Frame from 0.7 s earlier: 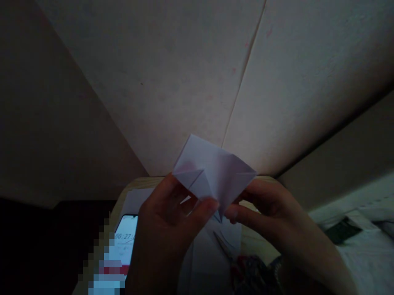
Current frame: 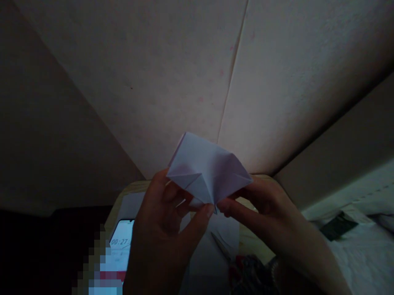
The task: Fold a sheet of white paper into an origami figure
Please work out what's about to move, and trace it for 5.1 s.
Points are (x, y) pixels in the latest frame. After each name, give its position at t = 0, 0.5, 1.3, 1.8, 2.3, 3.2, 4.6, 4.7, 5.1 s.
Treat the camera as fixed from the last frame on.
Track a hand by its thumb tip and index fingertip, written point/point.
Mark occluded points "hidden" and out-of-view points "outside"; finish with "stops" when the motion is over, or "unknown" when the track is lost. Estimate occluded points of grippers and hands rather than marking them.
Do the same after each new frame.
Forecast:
folded white origami paper: (208, 170) (197, 166) (193, 165) (207, 180) (208, 175) (206, 174) (204, 176) stops
left hand: (214, 195)/(189, 169) (217, 190)/(194, 174) (212, 191)/(188, 172) (227, 212)/(200, 182) (217, 202)/(184, 175) (215, 201)/(188, 171) (207, 201)/(202, 206) (207, 204)/(201, 212) (203, 206)/(202, 214)
right hand: (210, 198)/(221, 212) (216, 199)/(226, 212) (208, 199)/(221, 211) (212, 206)/(228, 213) (214, 201)/(230, 207) (214, 196)/(222, 204) (207, 199)/(224, 207) (207, 199)/(224, 208) (206, 200)/(221, 207)

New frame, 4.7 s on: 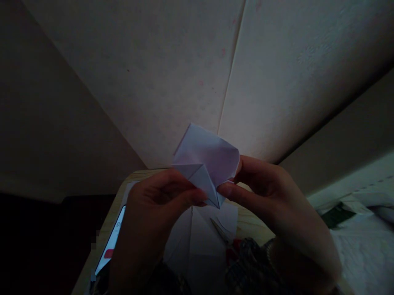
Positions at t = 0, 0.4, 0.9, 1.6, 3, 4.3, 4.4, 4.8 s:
folded white origami paper: (206, 161) (206, 163) (205, 163) (207, 163) (209, 172) (210, 171) (214, 173) (219, 180)
left hand: (207, 188)/(202, 193) (204, 190)/(202, 195) (204, 192)/(200, 196) (209, 191)/(202, 196) (209, 195)/(203, 181) (209, 191)/(207, 182) (208, 190)/(208, 183) (204, 194)/(209, 189)
right hand: (208, 182)/(225, 191) (207, 183)/(221, 190) (210, 182)/(221, 190) (215, 186)/(224, 192) (211, 186)/(222, 196) (203, 188)/(208, 186) (208, 186)/(211, 176) (218, 183)/(224, 147)

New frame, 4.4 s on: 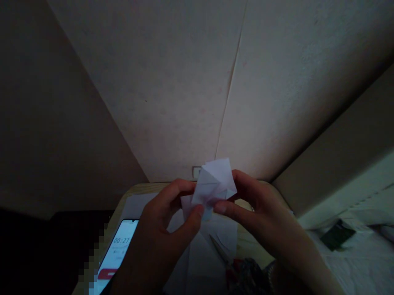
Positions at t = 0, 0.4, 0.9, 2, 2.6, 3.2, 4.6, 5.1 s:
folded white origami paper: (212, 187) (216, 194) (205, 198) (206, 200) (206, 204) (213, 205) (220, 210) (231, 197)
left hand: (207, 203)/(208, 196) (204, 205)/(208, 201) (196, 185)/(182, 173) (215, 207)/(206, 196) (206, 198)/(205, 200) (208, 198)/(201, 193) (213, 202)/(208, 217) (213, 197)/(211, 197)
right hand: (207, 199)/(210, 190) (216, 196)/(220, 164) (204, 217)/(205, 189) (205, 205)/(219, 220) (201, 205)/(213, 222) (212, 197)/(225, 211) (212, 199)/(222, 206) (231, 177)/(239, 191)

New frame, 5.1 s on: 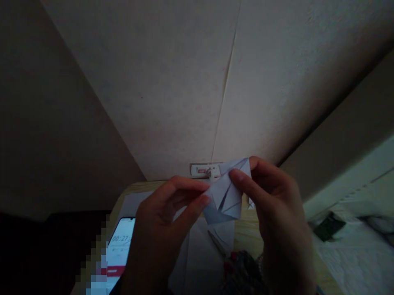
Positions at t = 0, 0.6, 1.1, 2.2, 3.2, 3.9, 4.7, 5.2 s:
folded white origami paper: (227, 191) (226, 193) (228, 193) (222, 204) (211, 195) (212, 196) (214, 210) (210, 206)
left hand: (209, 192)/(208, 192) (203, 200)/(216, 194) (189, 206)/(214, 197) (213, 210)/(208, 212) (203, 196)/(203, 198) (204, 192)/(200, 197) (214, 205)/(205, 183) (210, 200)/(201, 182)
right hand: (227, 172)/(235, 185) (230, 169)/(236, 184) (233, 171)/(239, 185) (214, 189)/(225, 204) (204, 198)/(222, 210) (204, 194)/(222, 207) (212, 193)/(218, 198) (213, 193)/(214, 196)

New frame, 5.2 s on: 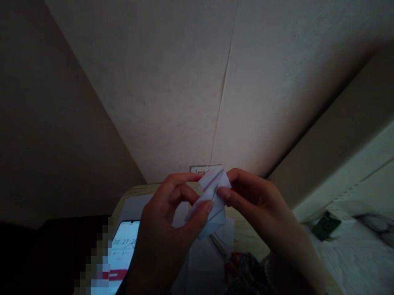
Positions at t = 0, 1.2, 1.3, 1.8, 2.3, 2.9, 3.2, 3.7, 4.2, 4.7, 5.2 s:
folded white origami paper: (211, 202) (210, 201) (210, 199) (210, 198) (206, 202) (205, 209) (205, 208) (205, 216) (205, 218) (203, 220) (207, 217)
left hand: (210, 197)/(202, 180) (203, 196)/(196, 208) (203, 195)/(196, 208) (202, 193)/(198, 202) (201, 191)/(199, 196) (197, 197)/(191, 208) (202, 195)/(196, 203) (203, 196)/(198, 209) (204, 196)/(197, 209) (203, 195)/(201, 204) (207, 193)/(206, 202)
right hand: (213, 190)/(214, 194) (205, 189)/(211, 200) (205, 189)/(210, 199) (206, 191)/(210, 200) (201, 192)/(208, 201) (200, 196)/(204, 201) (203, 197)/(211, 201) (202, 200)/(212, 206) (202, 201)/(213, 210) (198, 203)/(211, 214) (204, 195)/(210, 212)

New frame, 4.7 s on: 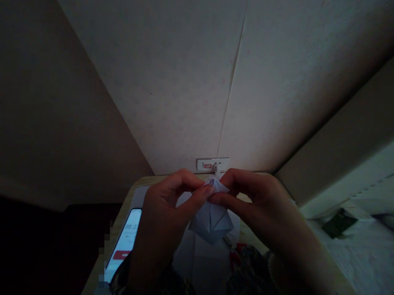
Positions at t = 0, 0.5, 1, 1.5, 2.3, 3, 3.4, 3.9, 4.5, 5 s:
folded white origami paper: (211, 211) (215, 208) (215, 210) (216, 210) (214, 205) (211, 205) (212, 211) (211, 211) (213, 195) (213, 194)
left hand: (211, 186)/(209, 195) (215, 184)/(214, 193) (212, 186)/(210, 198) (210, 187)/(212, 198) (210, 187)/(207, 197) (210, 182)/(210, 190) (210, 186)/(212, 194) (212, 185)/(213, 191) (213, 185)/(207, 186) (211, 183)/(205, 182)
right hand: (206, 194)/(219, 205) (212, 186)/(218, 203) (210, 185)/(226, 206) (211, 186)/(222, 204) (208, 186)/(220, 202) (209, 185)/(221, 188) (211, 188)/(224, 196) (209, 185)/(223, 189) (212, 185)/(226, 190) (209, 189)/(221, 193)

